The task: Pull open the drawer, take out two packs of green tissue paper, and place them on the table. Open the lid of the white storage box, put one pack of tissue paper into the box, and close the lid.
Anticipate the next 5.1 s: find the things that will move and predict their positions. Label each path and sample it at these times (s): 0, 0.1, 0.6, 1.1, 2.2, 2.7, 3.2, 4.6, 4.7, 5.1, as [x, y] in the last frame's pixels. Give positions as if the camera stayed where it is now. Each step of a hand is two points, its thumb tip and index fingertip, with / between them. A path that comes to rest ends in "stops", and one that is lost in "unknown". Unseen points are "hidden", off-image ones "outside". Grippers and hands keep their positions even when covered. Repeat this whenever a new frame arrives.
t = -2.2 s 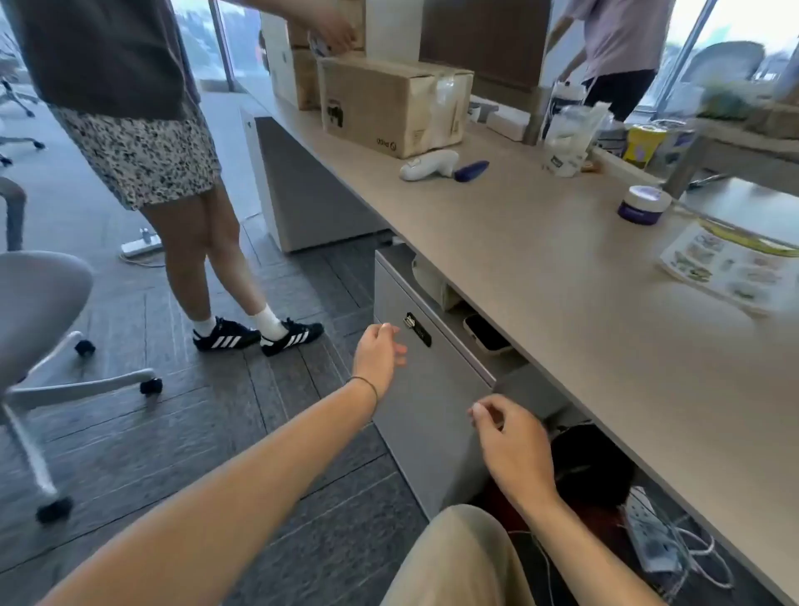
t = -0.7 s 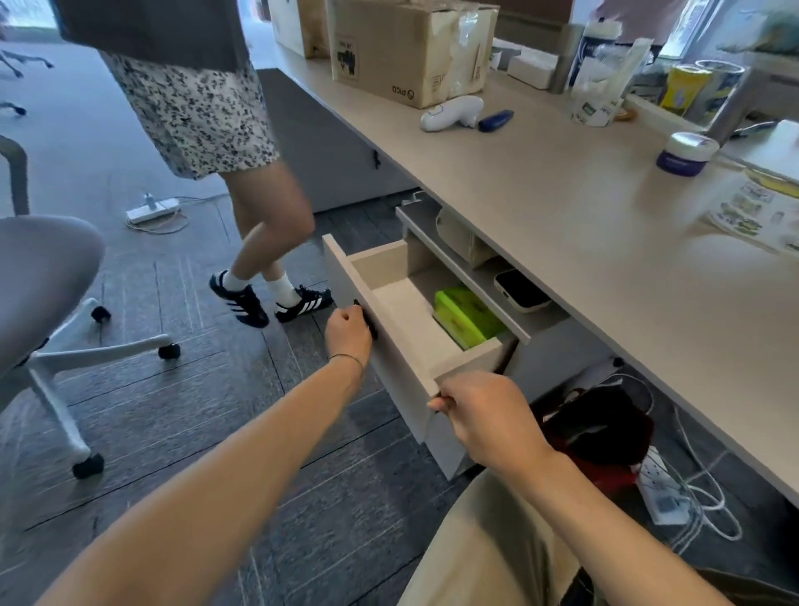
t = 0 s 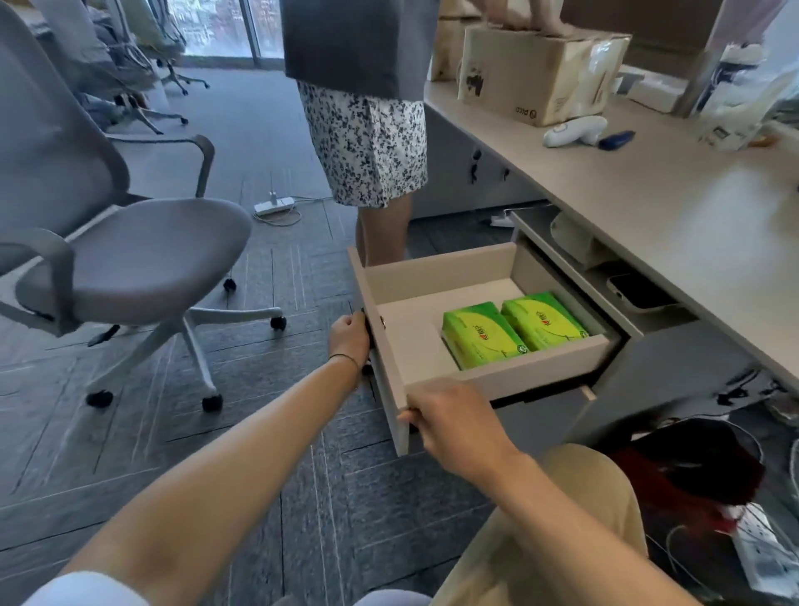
green tissue pack: [482, 337] [482, 337] [482, 337] [499, 344] [456, 323] [457, 323] [496, 242] [718, 229] [724, 228] [713, 216]
green tissue pack: [544, 322] [544, 322] [544, 322] [544, 322] [517, 314] [509, 245] [636, 176] outside outside outside
left hand: [364, 316]/[365, 331] [361, 318]/[363, 332] [385, 267]/[396, 262] [460, 354]/[513, 323] [440, 350]/[463, 296] [443, 347]/[461, 295] [491, 279]/[496, 211] [735, 246]/[786, 184] [765, 238]/outside outside
right hand: [407, 408]/[431, 421] [407, 409]/[432, 420] [459, 339]/[478, 360] [550, 312]/[561, 333] [510, 340]/[507, 292] [499, 266]/[513, 206] [636, 212]/[649, 116] outside outside outside

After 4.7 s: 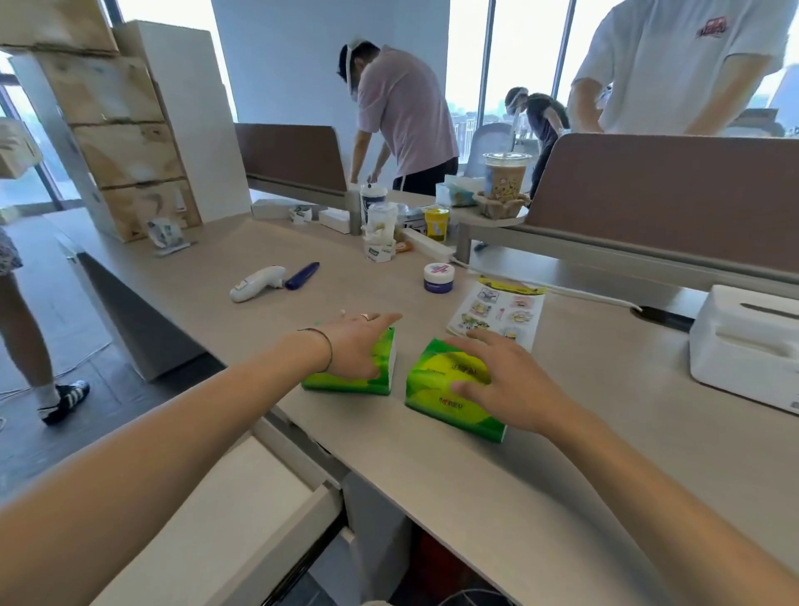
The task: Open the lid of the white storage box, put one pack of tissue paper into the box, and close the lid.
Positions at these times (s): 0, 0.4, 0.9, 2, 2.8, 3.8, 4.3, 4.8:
white storage box: [747, 356] [747, 356] [747, 356] [727, 386] [688, 430] [695, 439] [700, 441] [705, 442]
white slotted box lid: [758, 312] [758, 312] [758, 312] [748, 335] [706, 372] [715, 375] [721, 377] [726, 376]
left hand: [378, 371]/[400, 311] [531, 345]/[542, 293] [714, 362]/[730, 313] [746, 371]/[738, 363] [723, 432]/[693, 429] [718, 436]/[697, 420] [716, 441]/[695, 422] [725, 439]/[714, 422]
right hand: [450, 383]/[444, 332] [564, 370]/[558, 326] [775, 382]/[765, 335] outside/[797, 369] [760, 459]/[754, 425] [767, 458]/[734, 437] [763, 457]/[734, 435] [756, 453]/[733, 430]

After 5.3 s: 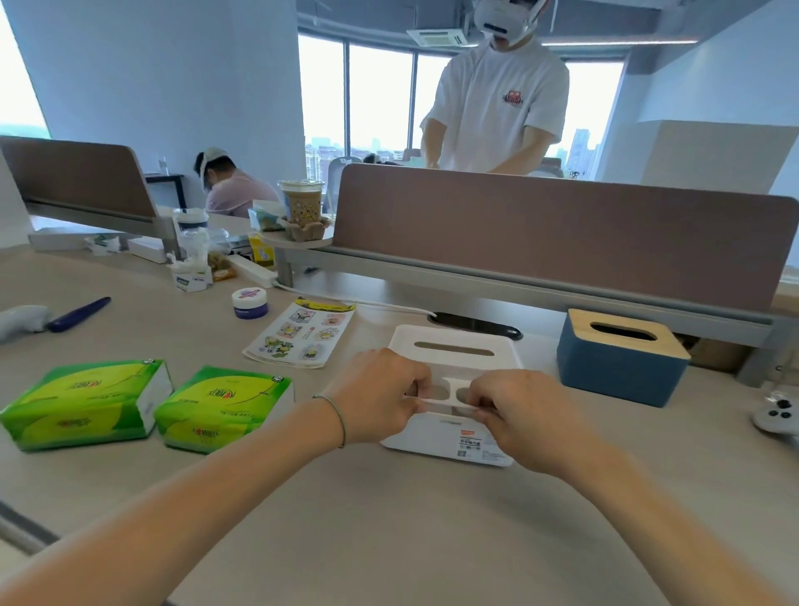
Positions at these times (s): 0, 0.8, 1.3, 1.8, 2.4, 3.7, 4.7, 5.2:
green tissue pack: [225, 409] [225, 409] [225, 409] [225, 409] [226, 415] [411, 316] [456, 354] [447, 352]
white slotted box lid: [452, 362] [297, 303] [290, 314] [292, 323] [304, 331] stops
left hand: [428, 400]/[426, 395] [285, 318]/[289, 315] [266, 331]/[270, 329] [268, 344]/[278, 339] [227, 423]/[249, 360] [390, 339]/[413, 271] [436, 375]/[452, 319] [366, 333]/[369, 301]
right hand: [468, 404]/[466, 406] [353, 326]/[332, 326] [327, 328]/[317, 332] [329, 335]/[320, 339] [230, 400]/[242, 365] [432, 341]/[419, 271] [467, 385]/[454, 321] [394, 341]/[383, 301]

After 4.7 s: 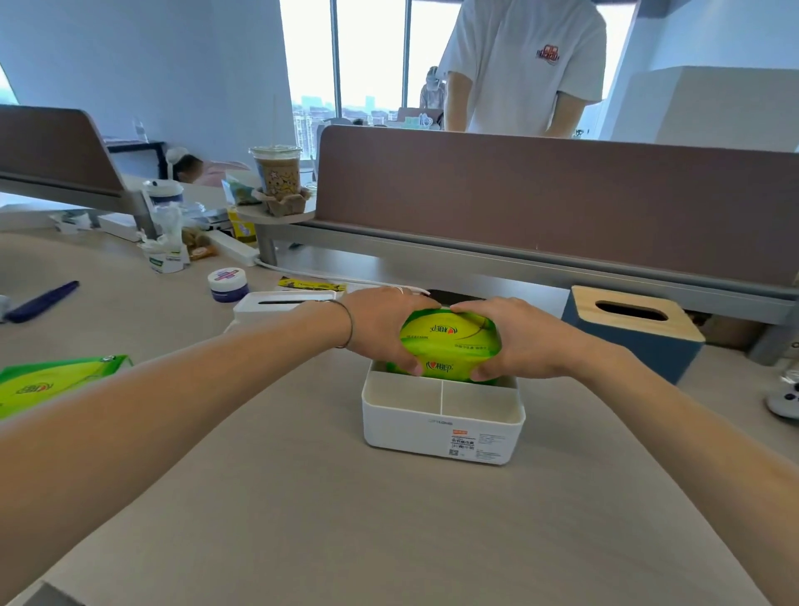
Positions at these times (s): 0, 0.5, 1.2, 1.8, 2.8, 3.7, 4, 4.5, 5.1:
white slotted box lid: [285, 306] [285, 306] [279, 315] [283, 315] [395, 317] [443, 352] stops
left hand: [426, 368]/[444, 303] [348, 323]/[352, 286] [259, 341]/[274, 300] [262, 345]/[275, 309] [368, 360]/[380, 304] [419, 403]/[432, 340] stops
right hand: [461, 378]/[446, 306] [379, 332]/[365, 287] [301, 346]/[295, 310] [304, 345]/[297, 310] [419, 363]/[402, 306] [470, 412]/[453, 341] stops

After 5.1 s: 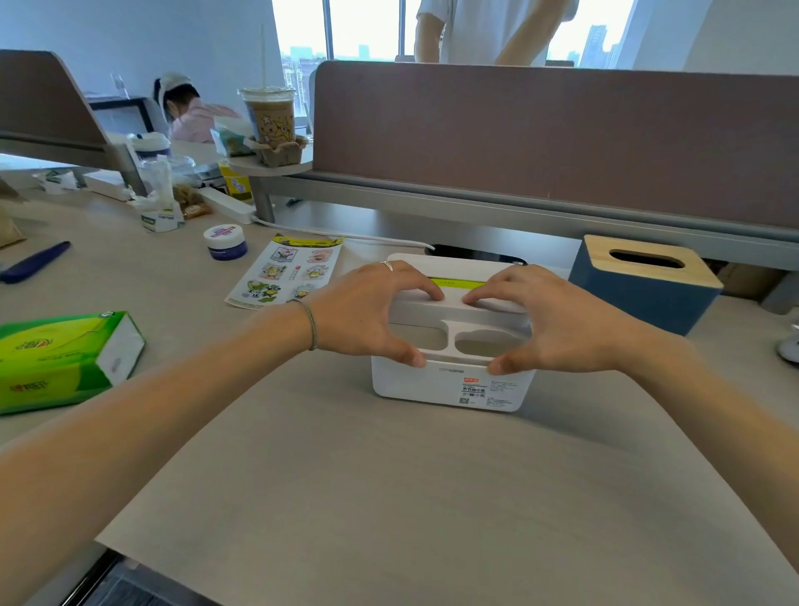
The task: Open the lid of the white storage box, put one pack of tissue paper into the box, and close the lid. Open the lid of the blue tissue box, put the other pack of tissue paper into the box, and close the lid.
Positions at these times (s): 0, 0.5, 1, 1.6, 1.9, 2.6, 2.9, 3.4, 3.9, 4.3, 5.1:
green tissue pack: [454, 284] [454, 284] [454, 284] [454, 284] [454, 284] [461, 244] [460, 231] stops
white storage box: [452, 367] [452, 367] [452, 367] [452, 367] [450, 363] [449, 308] [449, 289] [450, 286] stops
white slotted box lid: [453, 305] [454, 308] [454, 307] [454, 308] [454, 307] [458, 258] [457, 245] stops
blue tissue box: [643, 297] [643, 297] [643, 297] [643, 297] [643, 297] [643, 297] [643, 297] [643, 297] [643, 297] [604, 313] [607, 325]
left hand: [430, 356]/[442, 292] [430, 364]/[440, 300] [442, 291]/[441, 266] [445, 296]/[442, 268] [393, 287]/[382, 261] [411, 224]/[413, 221] [414, 213]/[418, 215] [412, 216]/[428, 221] [522, 208]/[530, 192] [626, 282]/[641, 249] [630, 292]/[631, 264]
right hand: [482, 363]/[461, 293] [483, 368]/[465, 299] [468, 295]/[477, 264] [466, 298]/[471, 269] [508, 299]/[523, 271] [494, 266]/[507, 241] [489, 248]/[511, 230] [492, 248]/[505, 227] [540, 239]/[546, 210] [630, 294]/[635, 260] [647, 299]/[644, 265]

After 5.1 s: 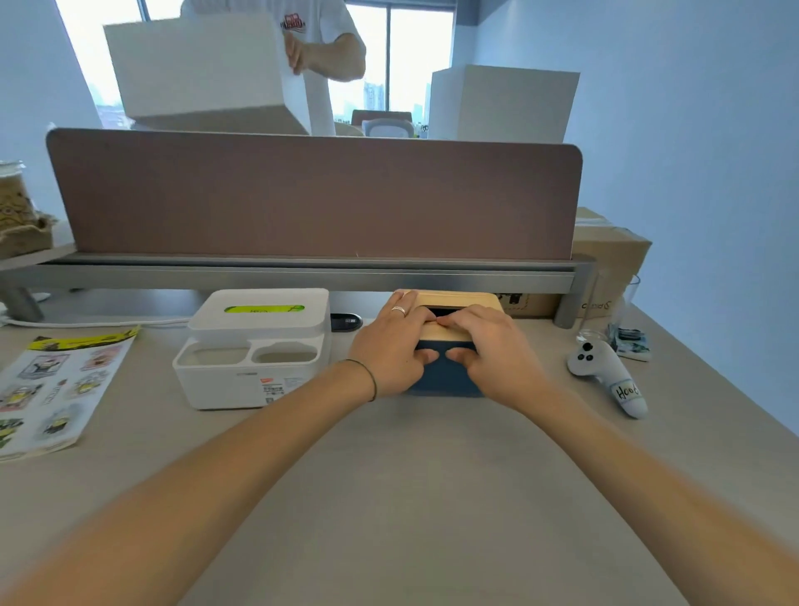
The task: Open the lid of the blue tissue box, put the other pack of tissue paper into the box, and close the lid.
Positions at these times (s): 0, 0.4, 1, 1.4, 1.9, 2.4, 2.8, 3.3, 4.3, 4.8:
blue tissue box: [444, 366] [429, 431] [405, 493] [408, 497] [409, 495] [408, 497] [414, 483] stops
wooden slotted lid: [447, 314] [433, 364] [408, 414] [405, 419] [420, 414] [421, 409] [413, 388] [522, 405] [654, 515] [656, 520]
left hand: [433, 347]/[432, 318] [422, 417]/[420, 369] [398, 487]/[396, 424] [382, 503]/[341, 365] [383, 501]/[341, 374] [384, 494]/[350, 376] [386, 484]/[309, 344] [528, 504]/[493, 336] outside/[649, 499] outside/[651, 512]
right hand: [449, 351]/[441, 318] [436, 421]/[424, 375] [413, 484]/[396, 431] [381, 430]/[398, 458] [367, 409]/[391, 438] [366, 403]/[390, 438] [370, 381]/[394, 445] [510, 410]/[530, 457] [683, 542]/[662, 488] [686, 550]/[661, 502]

